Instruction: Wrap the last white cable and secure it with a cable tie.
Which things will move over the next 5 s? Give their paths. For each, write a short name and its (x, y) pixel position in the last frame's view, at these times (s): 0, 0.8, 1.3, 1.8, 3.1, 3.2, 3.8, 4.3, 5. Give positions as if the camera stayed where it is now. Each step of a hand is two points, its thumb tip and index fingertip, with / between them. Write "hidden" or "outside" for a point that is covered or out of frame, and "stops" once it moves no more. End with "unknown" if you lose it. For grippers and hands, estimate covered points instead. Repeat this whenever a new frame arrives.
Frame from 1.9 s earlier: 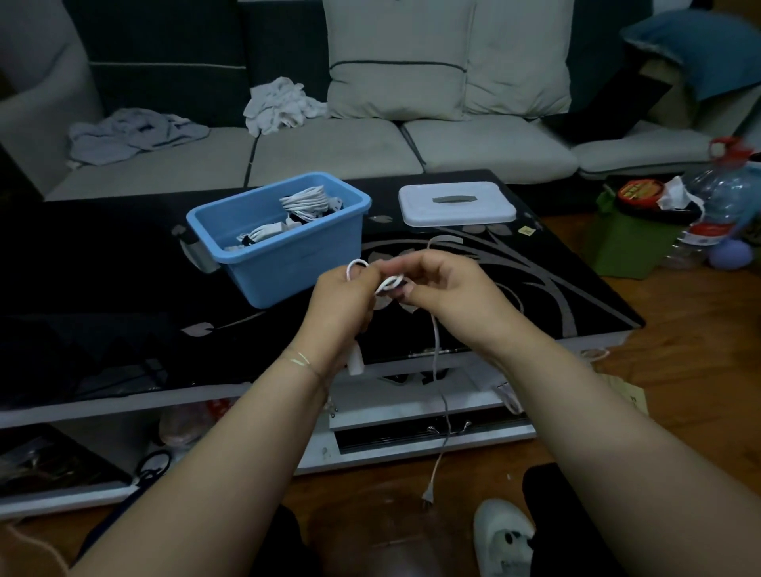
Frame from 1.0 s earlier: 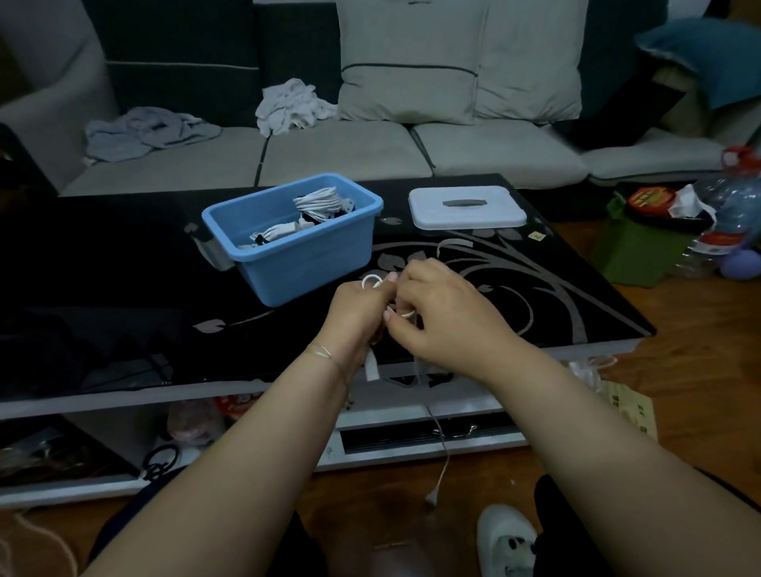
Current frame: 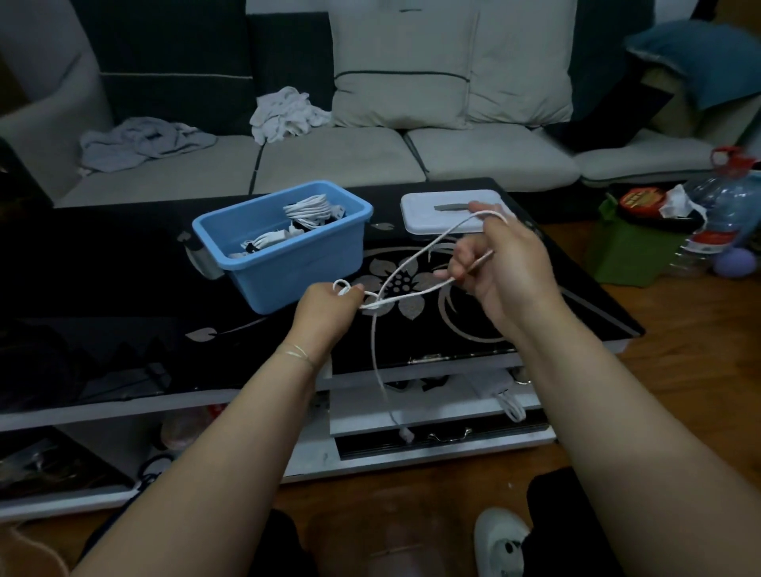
white power cable: (383, 300) (374, 298) (372, 308) (373, 289) (388, 304) (383, 299) (402, 287) (387, 301) (360, 305)
left hand: (362, 283)/(348, 308) (360, 265)/(355, 301) (353, 290)/(336, 319) (355, 269)/(340, 296) (362, 245)/(386, 293) (363, 252)/(382, 299) (395, 263)/(404, 310) (382, 257)/(387, 296) (344, 244)/(367, 254)
right hand: (474, 218)/(459, 210) (431, 312)/(422, 251) (480, 203)/(471, 220) (498, 219)/(486, 219) (359, 326)/(363, 336) (368, 305)/(372, 318) (407, 257)/(397, 288) (403, 254)/(421, 283) (365, 329)/(374, 339)

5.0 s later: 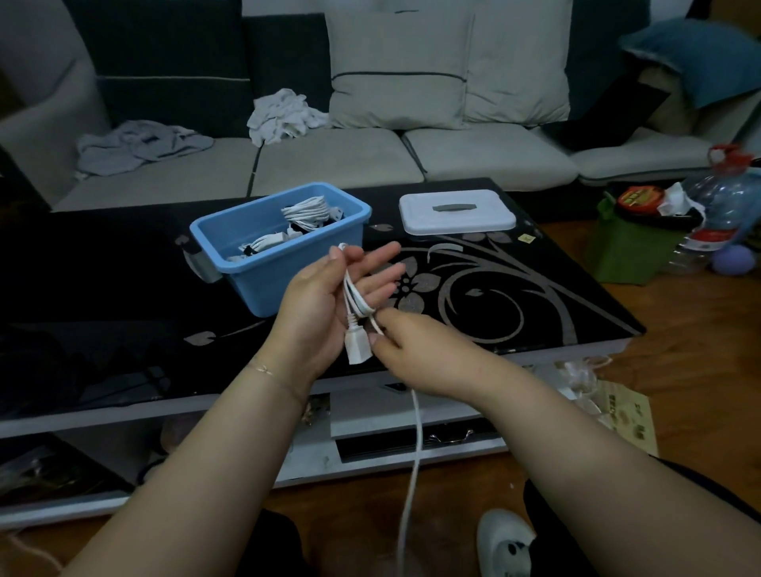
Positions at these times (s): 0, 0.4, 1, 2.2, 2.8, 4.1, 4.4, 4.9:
white power cable: (359, 307) (384, 327) (389, 296) (400, 304) (387, 289) (404, 294) (372, 293) (346, 301)
left hand: (342, 246)/(366, 256) (373, 258)/(393, 283) (392, 266)/(415, 308) (408, 281)/(413, 305) (381, 261)/(416, 294) (397, 277)/(416, 310) (365, 254)/(405, 278) (337, 257)/(359, 247)
right hand: (365, 331)/(373, 341) (366, 332)/(378, 353) (404, 260)/(421, 291) (390, 328)/(392, 340) (410, 254)/(408, 284) (411, 265)/(417, 285) (423, 255)/(428, 284) (359, 337)/(359, 331)

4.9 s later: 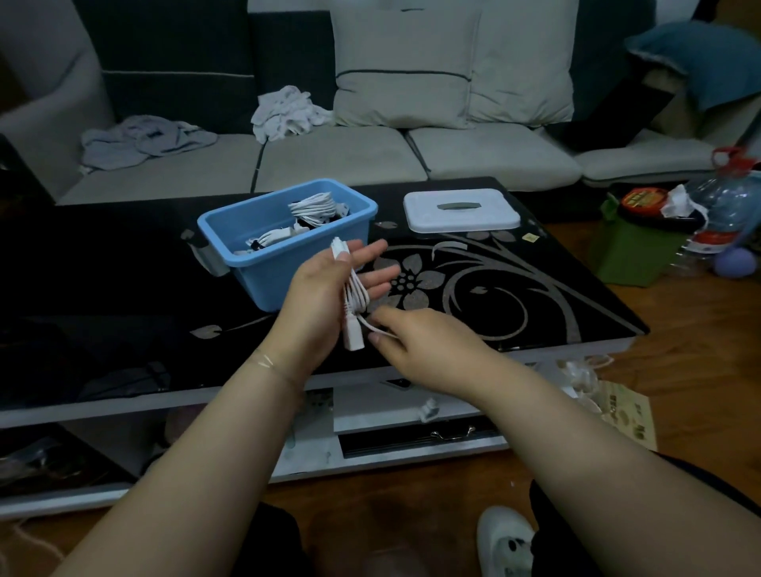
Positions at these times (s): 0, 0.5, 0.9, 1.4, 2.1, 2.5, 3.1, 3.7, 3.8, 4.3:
white power cable: (354, 295) (407, 311) (387, 306) (388, 333) (385, 276) (367, 274) (381, 290) (367, 301) (364, 304) (387, 287)
light gray cable tie: (449, 245) (449, 245) (449, 245) (449, 245) (449, 245) (428, 253) (376, 248) (361, 260) (358, 259) (376, 298)
left hand: (346, 252)/(368, 242) (398, 259)/(414, 330) (393, 263)/(395, 306) (372, 255)/(391, 299) (368, 240)/(362, 256) (347, 239)/(344, 258) (359, 256)/(371, 268) (349, 246)/(381, 272) (348, 248)/(383, 266) (365, 253)/(383, 268)
right hand: (367, 331)/(367, 326) (381, 311)/(391, 320) (385, 285)/(383, 281) (379, 277)/(405, 295) (455, 257)/(439, 238) (438, 250)/(435, 248) (382, 251)/(387, 258) (363, 260)/(357, 261) (362, 265)/(350, 253) (364, 300)/(363, 298)

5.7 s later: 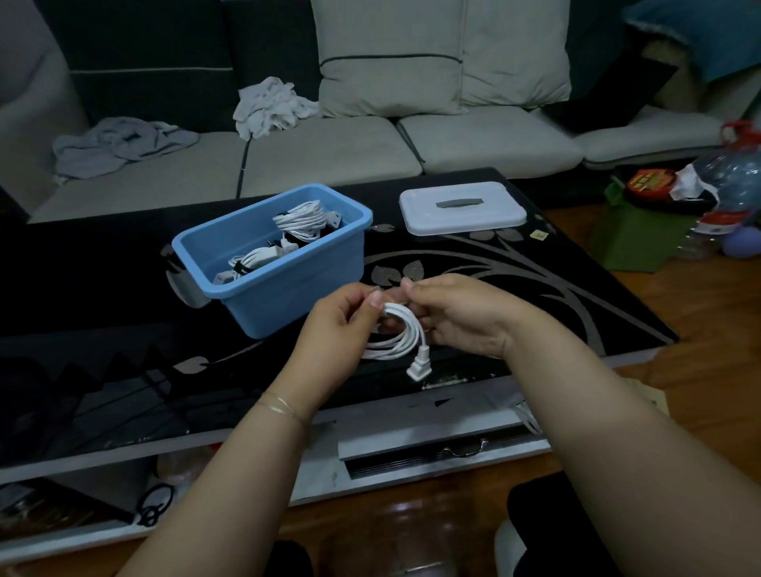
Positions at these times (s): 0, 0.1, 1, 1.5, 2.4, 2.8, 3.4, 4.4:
white power cable: (396, 333) (406, 339) (415, 341) (427, 353) (425, 360) (431, 353) (433, 340) (420, 365)
light gray cable tie: (380, 297) (391, 304) (401, 296) (409, 284) (392, 310) (396, 317) (405, 319) (384, 315)
left hand: (379, 293)/(393, 309) (392, 302)/(402, 318) (414, 314)/(402, 307) (419, 317)/(411, 325) (390, 299)/(407, 318) (392, 286)/(413, 302) (401, 298)/(408, 303) (381, 317)/(368, 332)
right hand: (393, 291)/(374, 306) (394, 302)/(381, 299) (395, 310)/(400, 310) (399, 296)/(404, 305) (391, 291)/(395, 302) (401, 283)/(395, 300) (408, 305)/(410, 306) (386, 309)/(379, 316)

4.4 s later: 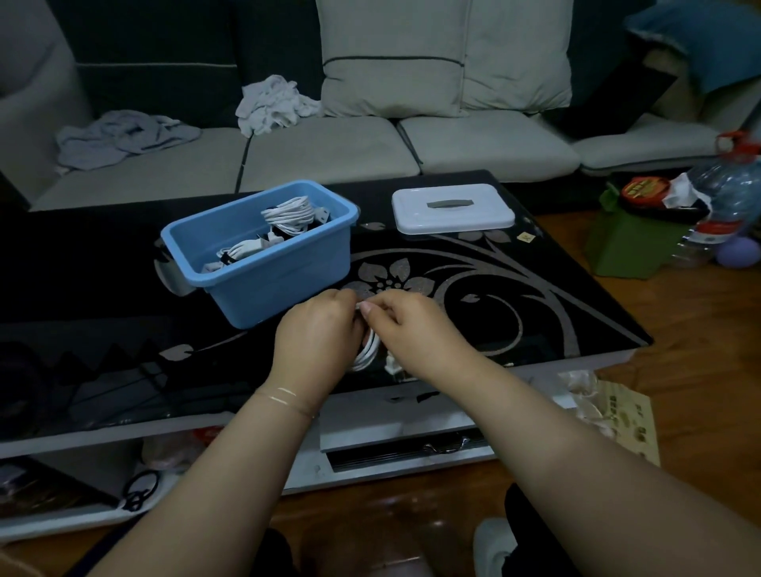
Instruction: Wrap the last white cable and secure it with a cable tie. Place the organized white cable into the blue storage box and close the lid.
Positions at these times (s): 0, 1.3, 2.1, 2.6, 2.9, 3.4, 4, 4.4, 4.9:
white power cable: (367, 347) (264, 218) (245, 219) (215, 198) (215, 198) (215, 198) hidden hidden hidden
light gray cable tie: (360, 308) (278, 213) hidden hidden hidden hidden hidden hidden hidden
white box lid with gray handle: (452, 207) (452, 207) (452, 207) (452, 207) (452, 207) (436, 208) (253, 196) (252, 207) (259, 220)
left hand: (357, 309)/(345, 324) (268, 208)/(267, 208) (261, 222)/(261, 233) (243, 230)/(240, 249) (235, 222)/(236, 244) (191, 216)/(197, 214) (114, 221)/(178, 229) (180, 241)/(179, 226) (178, 228)/(171, 221)
right hand: (361, 301)/(356, 309) (332, 263)/(350, 231) (341, 288)/(349, 273) (396, 234)/(403, 227) (389, 226)/(408, 220) (390, 216)/(403, 207) (212, 231)/(238, 218) (191, 249)/(208, 241) (298, 189)/(324, 177)

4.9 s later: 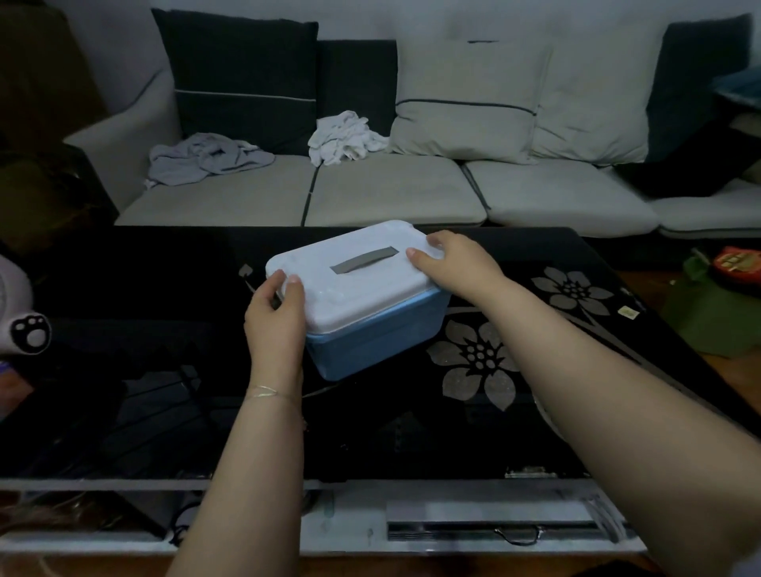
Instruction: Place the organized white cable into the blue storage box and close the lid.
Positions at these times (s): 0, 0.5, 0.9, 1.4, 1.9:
white box lid with gray handle: (360, 271) (361, 277) (361, 278) (368, 277) (381, 276)
left hand: (294, 280)/(283, 269) (300, 294)/(270, 275) (306, 299)/(300, 304) (301, 294)/(307, 295) (320, 274)/(300, 272)
right hand: (410, 248)/(430, 234) (427, 256)/(435, 248) (428, 254)/(433, 250) (429, 263)/(443, 253) (443, 278)/(473, 260)

